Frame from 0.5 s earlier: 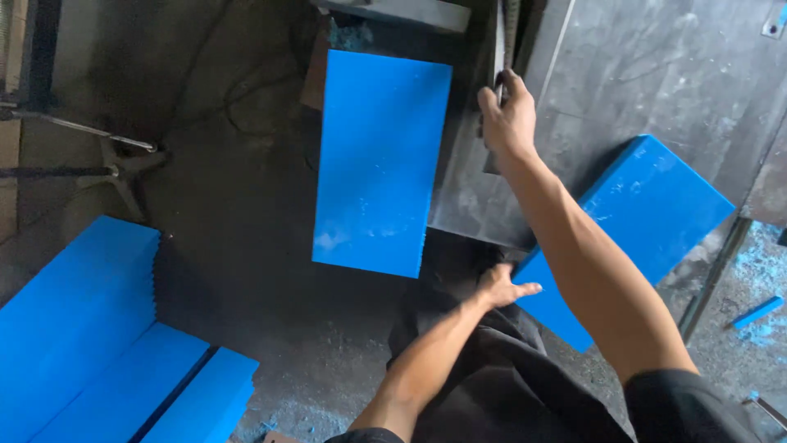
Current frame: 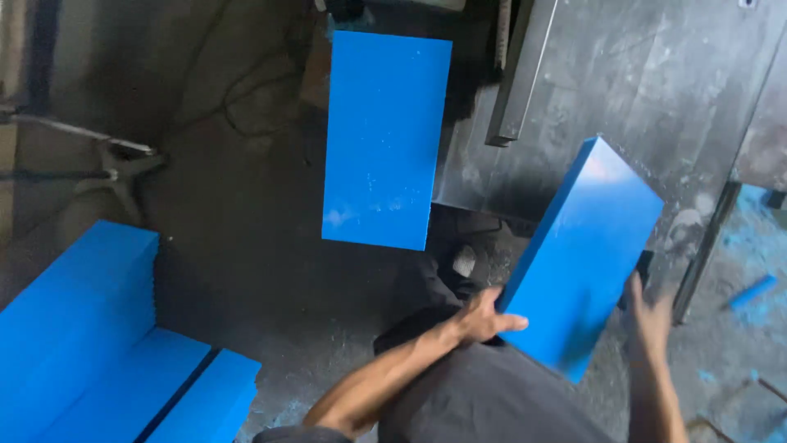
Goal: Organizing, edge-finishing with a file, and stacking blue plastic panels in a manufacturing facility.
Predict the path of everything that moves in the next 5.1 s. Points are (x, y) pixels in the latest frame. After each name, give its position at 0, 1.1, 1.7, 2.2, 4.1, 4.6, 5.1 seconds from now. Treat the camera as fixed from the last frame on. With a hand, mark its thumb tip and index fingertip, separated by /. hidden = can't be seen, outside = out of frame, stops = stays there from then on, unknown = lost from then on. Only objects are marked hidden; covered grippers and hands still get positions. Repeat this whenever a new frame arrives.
blue rectangular plastic panel: (583, 256) (371, 124) (363, 215) (620, 306) hidden hidden hidden
blue rectangular plastic panel: (385, 141) hidden (429, 159) (719, 256) hidden hidden hidden
left hand: (526, 324)/(521, 297) (333, 167)/(328, 153) unknown
right hand: (625, 269)/(639, 265) (432, 187)/(423, 190) (430, 218)/(418, 212) (678, 315)/(658, 289) unknown

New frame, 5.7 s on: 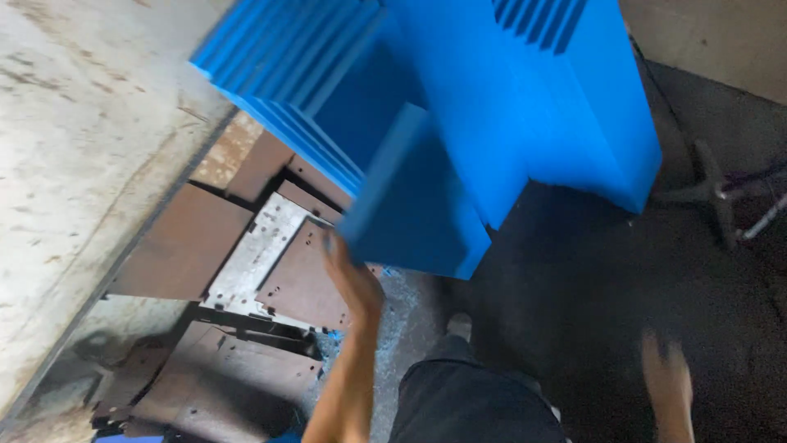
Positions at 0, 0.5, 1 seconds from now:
long blue plastic panel: (416, 207) (430, 252) (365, 281)
left hand: (334, 230)/(329, 218) (386, 240)/(406, 252) (376, 173)/(394, 191)
right hand: (639, 311)/(654, 274) (340, 221)/(407, 162) (322, 355)/(351, 410)

